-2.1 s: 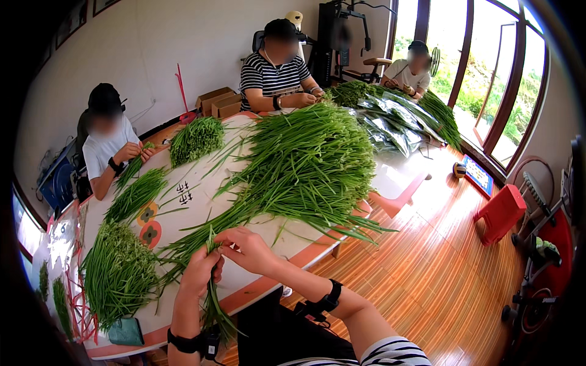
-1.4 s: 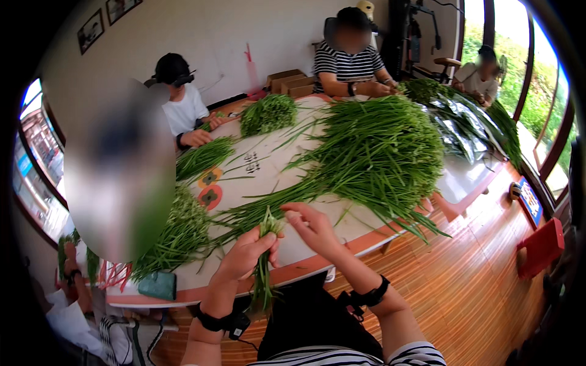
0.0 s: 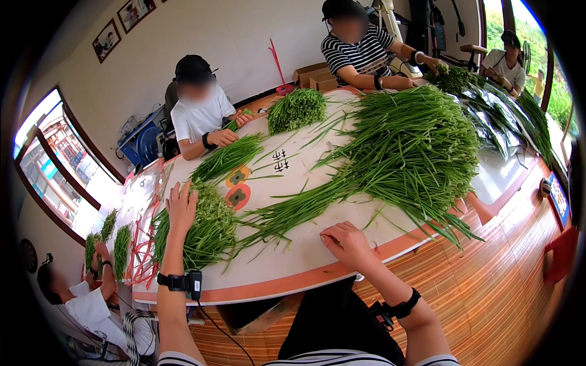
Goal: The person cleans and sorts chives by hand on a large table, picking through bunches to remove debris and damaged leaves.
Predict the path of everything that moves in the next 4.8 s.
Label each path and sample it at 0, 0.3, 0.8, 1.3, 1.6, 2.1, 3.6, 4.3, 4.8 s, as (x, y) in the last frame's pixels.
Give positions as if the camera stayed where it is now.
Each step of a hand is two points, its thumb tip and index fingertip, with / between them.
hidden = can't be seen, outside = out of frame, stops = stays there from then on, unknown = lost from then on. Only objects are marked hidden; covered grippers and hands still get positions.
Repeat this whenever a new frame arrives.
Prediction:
left hand: (195, 192)/(190, 182) (288, 220)/(296, 219) (295, 206)/(298, 197) (308, 218)/(310, 215) (304, 213)/(306, 209) (302, 209)/(303, 206) (299, 203)/(299, 198) (298, 207)/(301, 205) (298, 206)/(304, 206)
right hand: (326, 238)/(326, 235) (336, 207)/(334, 203) (335, 203)/(334, 200) (323, 217)/(327, 214) (334, 204)/(334, 200) (325, 214)/(325, 208) (331, 207)/(331, 202) (329, 215)/(329, 209) (325, 218)/(324, 211)

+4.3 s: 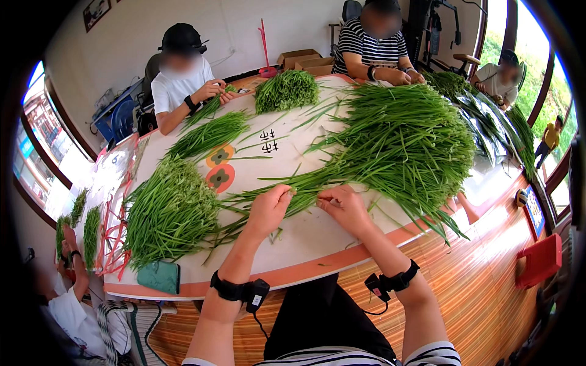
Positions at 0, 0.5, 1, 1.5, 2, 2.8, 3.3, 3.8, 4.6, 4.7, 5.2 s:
left hand: (289, 193)/(291, 191) (289, 191)/(295, 192) (288, 190)/(294, 191) (297, 198)/(298, 191) (274, 179)/(278, 177) (287, 194)/(289, 192) (290, 194)/(294, 196) (286, 187)/(290, 188) (297, 200)/(300, 202) (299, 202)/(301, 204) (297, 195)/(301, 197)
right hand: (321, 203)/(321, 197) (316, 206)/(316, 198) (316, 200)/(318, 192) (310, 205)/(310, 201) (302, 207)/(300, 203) (305, 199)/(306, 195) (316, 192)/(317, 186) (319, 198)/(318, 194) (319, 197)/(319, 191) (317, 198)/(317, 192) (310, 204)/(309, 200)

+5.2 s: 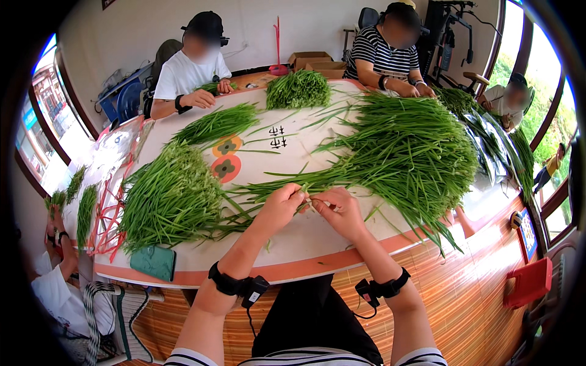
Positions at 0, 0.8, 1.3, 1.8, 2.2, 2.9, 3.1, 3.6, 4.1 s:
loose spread of unsorted chives: (300, 183) (300, 183) (300, 183) (300, 183) (300, 183) (300, 183) (300, 183) (294, 196) (299, 206)
left hand: (303, 192)/(306, 195) (293, 185)/(299, 188) (296, 188)/(300, 191) (301, 197)/(304, 202) (302, 199)/(306, 203) (303, 205)/(301, 207) (298, 192)/(300, 198) (291, 179)/(297, 185) (295, 185)/(300, 192)
right hand: (316, 203)/(315, 198) (306, 205)/(306, 201) (309, 205)/(309, 202) (318, 195)/(317, 193) (317, 198)/(318, 194) (313, 202)/(314, 197) (329, 191)/(329, 182) (320, 197)/(311, 186) (345, 199)/(344, 193)

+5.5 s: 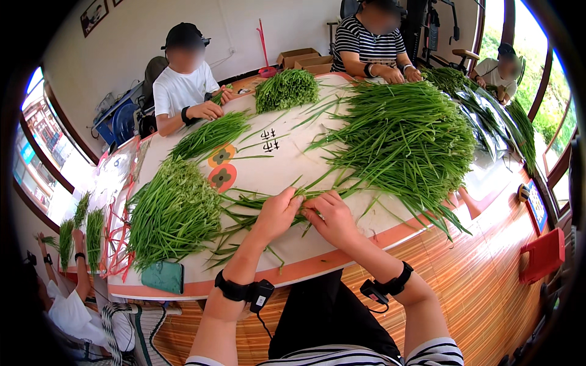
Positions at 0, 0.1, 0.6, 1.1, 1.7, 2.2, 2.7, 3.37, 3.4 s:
small bunch of budded chives: (277, 219) (276, 218) (278, 218) (277, 220) (268, 211) (267, 214) (269, 215) (278, 218) (276, 217)
left hand: (298, 197)/(294, 199) (298, 197)/(294, 200) (299, 199)/(294, 200) (300, 198)/(302, 206) (277, 180)/(284, 182) (278, 182)/(284, 185) (281, 183)/(288, 184) (292, 187)/(300, 187) (287, 184)/(296, 185)
right hand: (306, 213)/(309, 205) (309, 211)/(311, 203) (311, 205)/(311, 200) (308, 195)/(306, 187) (319, 207)/(318, 203) (319, 207)/(320, 203) (332, 163)/(329, 163) (313, 181)/(313, 179) (316, 182)/(316, 179)

